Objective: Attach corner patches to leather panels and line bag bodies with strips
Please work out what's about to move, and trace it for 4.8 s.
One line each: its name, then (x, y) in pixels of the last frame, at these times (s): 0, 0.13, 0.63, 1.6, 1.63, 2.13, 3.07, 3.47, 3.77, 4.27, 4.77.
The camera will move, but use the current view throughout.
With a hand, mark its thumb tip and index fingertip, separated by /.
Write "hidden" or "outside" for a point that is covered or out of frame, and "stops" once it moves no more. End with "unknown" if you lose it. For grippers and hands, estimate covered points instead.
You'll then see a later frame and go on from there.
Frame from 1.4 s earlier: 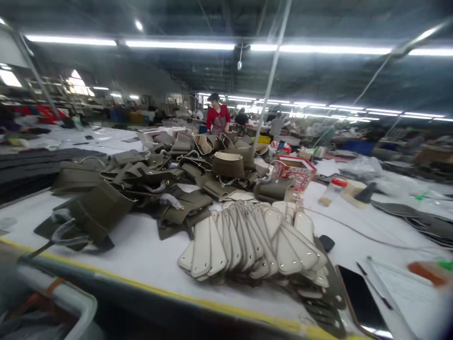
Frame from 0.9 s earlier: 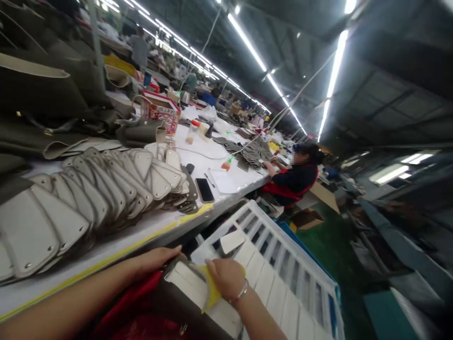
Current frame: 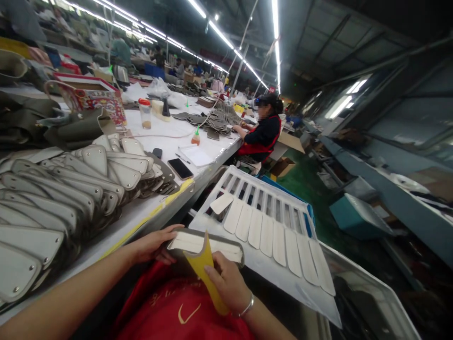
yellow plastic scraper tool: (205, 267) (201, 263) (198, 269) (164, 277) (163, 277) (160, 267) (166, 253) (169, 247) (165, 252) (168, 251) (169, 249)
olive leather bag body with white lining strip: (207, 249) (205, 249) (208, 255) (203, 251) (203, 251) (205, 246) (213, 236) (209, 238) (210, 239) stops
left hand: (180, 233)/(183, 228) (179, 233)/(182, 227) (182, 236)/(181, 227) (175, 229)/(180, 227) (174, 229)/(180, 227) (163, 223)/(180, 224) (178, 218)/(188, 222) (181, 216)/(182, 215) (182, 213)/(189, 219) (185, 211)/(189, 220) (185, 212)/(188, 220)
right hand: (207, 267)/(207, 267) (204, 270)/(205, 269) (202, 275)/(203, 274) (161, 270)/(166, 262) (160, 269)/(165, 262) (166, 258)/(158, 262) unknown

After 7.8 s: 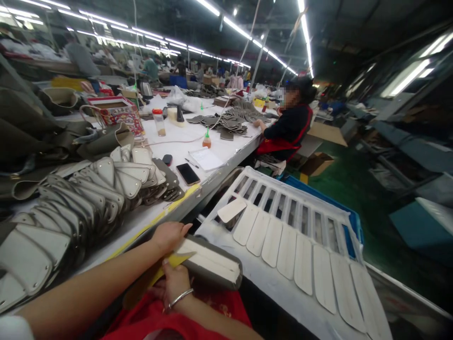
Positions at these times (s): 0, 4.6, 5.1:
yellow plastic scraper tool: (157, 274) (248, 235) (263, 248)
olive leather bag body with white lining strip: (207, 263) (187, 253) (190, 257)
left hand: (192, 229)/(182, 236) (222, 290)/(235, 264) (222, 293)/(234, 265)
right hand: (162, 255)/(161, 262) (240, 241)/(240, 235) (253, 245)/(256, 241)

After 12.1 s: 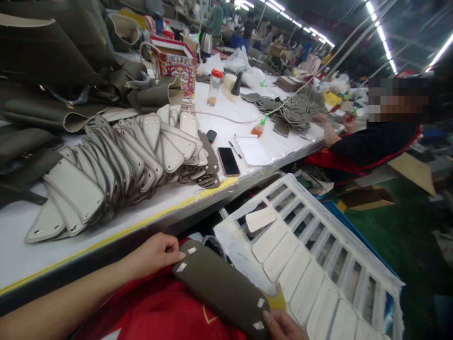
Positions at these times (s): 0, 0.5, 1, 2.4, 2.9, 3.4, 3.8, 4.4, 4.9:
olive leather base panel with white corner patches: (222, 288) (220, 288) (231, 305) (217, 300) (219, 287) (217, 292) (213, 290) (214, 282) (222, 281)
left hand: (185, 255)/(170, 261) (185, 260)/(170, 263) (236, 316)/(246, 290) outside/(273, 321) (251, 336)/(266, 323) (250, 338)/(262, 323) (246, 335)/(263, 325) (249, 330)/(263, 319) (247, 323)/(262, 316)

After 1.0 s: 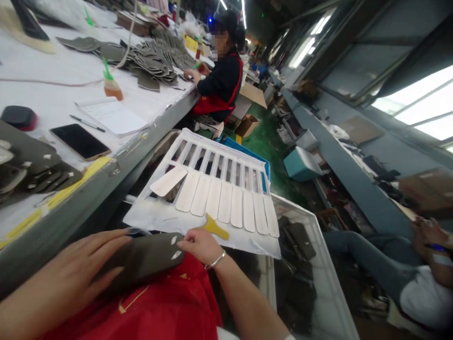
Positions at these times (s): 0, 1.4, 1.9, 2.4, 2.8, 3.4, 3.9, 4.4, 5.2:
olive leather base panel with white corner patches: (131, 262) (109, 272) (110, 262) (107, 267) (105, 269) (108, 262) (113, 254) (112, 258) (106, 268)
left hand: (135, 265)/(143, 240) (173, 263)/(180, 239) (171, 261)/(178, 244) (169, 263)/(176, 247) (164, 265)/(174, 247) (168, 260)/(175, 244) (165, 258)/(173, 243) (167, 260)/(177, 240) (165, 272)/(172, 265)
right hand: (179, 245)/(184, 248) (181, 245)/(187, 247) (180, 243)/(184, 230) (181, 244)/(177, 234) (180, 251)/(177, 233) (179, 238)/(182, 237) (180, 236)/(178, 242) (180, 237)/(182, 238) (179, 248)/(183, 232)

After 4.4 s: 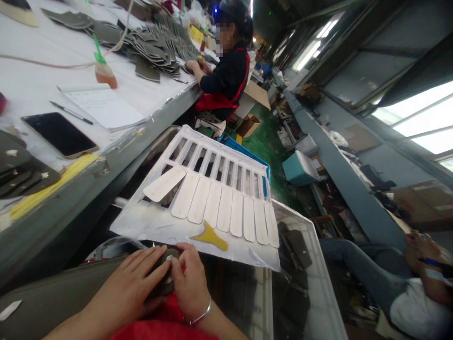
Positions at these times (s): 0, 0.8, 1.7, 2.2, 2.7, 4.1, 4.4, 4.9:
olive leather base panel with white corner patches: (85, 293) (76, 307) (66, 303) (58, 311) (67, 302) (82, 309) (72, 312) (63, 311)
left hand: (157, 287)/(171, 262) (153, 309)/(163, 297) outside outside outside outside/(41, 288) outside/(26, 299) outside/(26, 285)
right hand: (175, 260)/(177, 260) (172, 272)/(178, 250) (53, 338)/(47, 282) outside/(37, 291) outside (127, 308)/(142, 260) (111, 301)/(119, 272) (31, 298)/(69, 286)

